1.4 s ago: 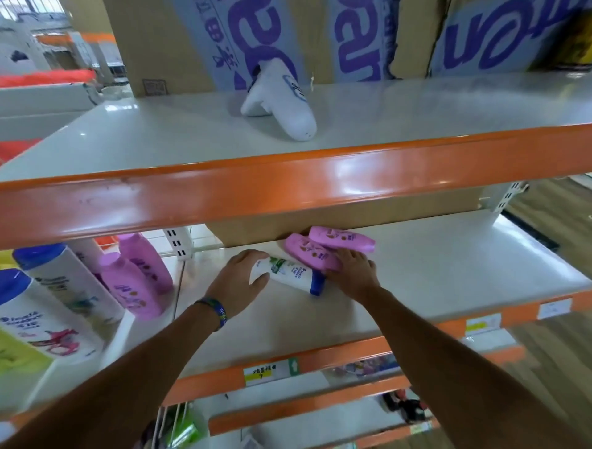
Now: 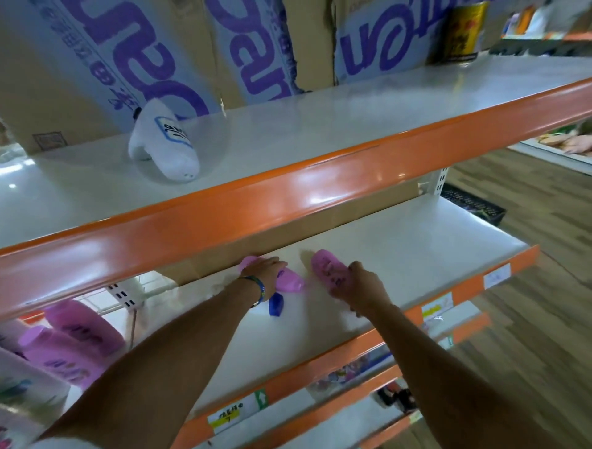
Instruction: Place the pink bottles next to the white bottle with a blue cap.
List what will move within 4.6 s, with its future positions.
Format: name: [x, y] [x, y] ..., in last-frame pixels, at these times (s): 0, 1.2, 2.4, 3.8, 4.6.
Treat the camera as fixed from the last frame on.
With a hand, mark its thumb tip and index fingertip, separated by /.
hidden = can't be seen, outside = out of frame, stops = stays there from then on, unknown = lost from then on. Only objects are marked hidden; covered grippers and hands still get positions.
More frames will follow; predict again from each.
pink bottle: [332, 271] [322, 263] [91, 359] [15, 415] [15, 415]
pink bottle: [275, 275] [250, 259] outside outside outside
pink bottle: [60, 357] [60, 357] [60, 357] [60, 357] [40, 341]
left hand: [267, 284]/[285, 258] [253, 279]/[239, 253] [45, 443]/[20, 415] outside outside
right hand: [330, 289]/[347, 275] [317, 286]/[327, 274] [99, 358]/[119, 348] [109, 388]/[109, 364] [50, 343]/[45, 332]

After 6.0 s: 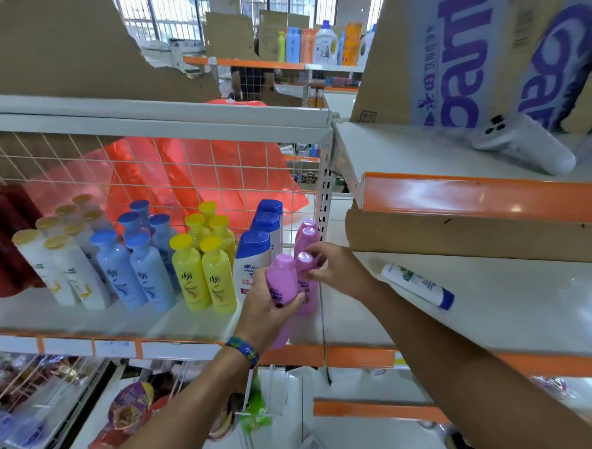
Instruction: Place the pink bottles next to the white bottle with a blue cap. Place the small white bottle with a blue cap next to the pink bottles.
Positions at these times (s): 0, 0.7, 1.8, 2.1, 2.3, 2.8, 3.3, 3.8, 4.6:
pink bottle: [308, 282] [306, 270] [308, 255] stops
pink bottle: [282, 296] [270, 302] [312, 288] [321, 294] [314, 290] [304, 281] stops
left hand: [306, 293]/[282, 275] [294, 297]/[268, 286] [331, 273]/[314, 263] [303, 287]/[294, 279] [297, 288]/[290, 283] [299, 293]/[295, 291] [336, 294]/[334, 290] [381, 293]/[383, 291] [393, 293]/[389, 286]
right hand: [302, 277]/[303, 259] [308, 258]/[307, 241] [305, 319]/[309, 303] [317, 318]/[320, 303] [309, 313]/[315, 298] [298, 306]/[302, 291] [324, 305]/[334, 291] [408, 288]/[416, 276] [420, 290]/[436, 286]

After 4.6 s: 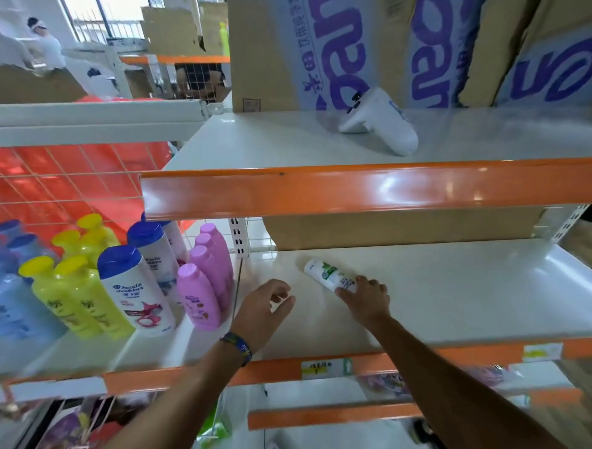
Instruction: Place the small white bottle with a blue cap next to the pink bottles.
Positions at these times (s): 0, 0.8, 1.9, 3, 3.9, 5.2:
small white bottle with blue cap: [336, 280] [300, 278] [274, 289] [256, 289] [248, 290] [257, 286]
left hand: [293, 298]/[291, 291] [262, 289]/[265, 280] [193, 258]/[203, 249] [192, 258]/[196, 254] [181, 249]/[191, 235] [119, 335]/[112, 346]
right hand: [338, 289]/[359, 281] [299, 271]/[311, 253] [270, 292]/[277, 275] [249, 292]/[258, 275] [240, 299]/[246, 286] [113, 266]/[125, 237]

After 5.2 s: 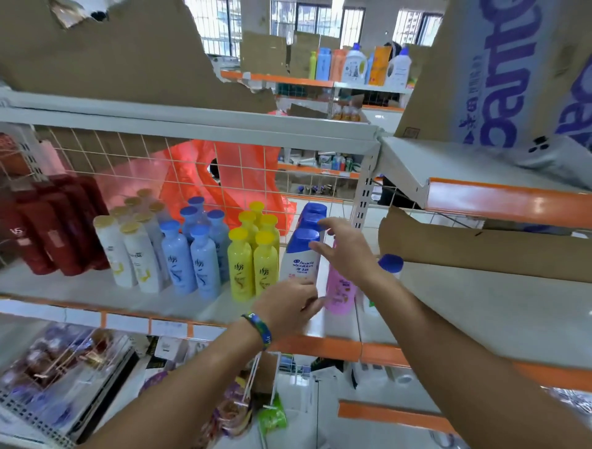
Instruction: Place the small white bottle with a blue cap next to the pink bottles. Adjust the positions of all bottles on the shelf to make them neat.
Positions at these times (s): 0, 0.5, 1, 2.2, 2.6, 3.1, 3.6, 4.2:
large white shampoo bottle with blue cap: [301, 264] [302, 269] [307, 269] [313, 267] stops
left hand: [325, 295]/[310, 303] [293, 283]/[285, 287] [295, 283]/[289, 285] [205, 306]/[197, 284] [139, 295]/[133, 259] [99, 292]/[103, 254] [65, 297]/[65, 274] outside
right hand: [313, 242]/[318, 221] [306, 245]/[306, 224] [308, 247]/[311, 223] [254, 257]/[266, 236] [198, 279]/[226, 246] [150, 282]/[189, 245] [122, 255]/[148, 227] [66, 180]/[78, 159]

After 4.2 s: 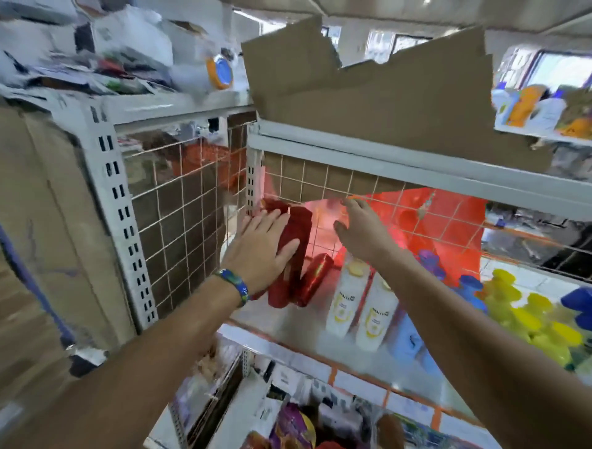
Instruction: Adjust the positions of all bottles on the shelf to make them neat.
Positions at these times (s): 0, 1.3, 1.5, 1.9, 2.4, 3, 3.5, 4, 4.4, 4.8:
dark red bottle with green sticker: [313, 280] [310, 278] [310, 279] [314, 282] [313, 265] [304, 265] [301, 262] stops
left hand: [295, 237]/[286, 212] [281, 206]/[286, 195] [280, 206]/[285, 196] [276, 206]/[279, 195] [271, 211]/[276, 198] [273, 214]/[278, 199] [282, 210]/[286, 196] [287, 232]/[292, 224] [284, 233]/[291, 229] [285, 231]/[290, 229]
right hand: [338, 222]/[344, 200] [314, 264]/[315, 262] [319, 262]/[321, 262] [326, 257]/[330, 264] [309, 250]/[338, 247] [313, 239]/[323, 231] [309, 250]/[314, 243] [306, 257]/[313, 248] stops

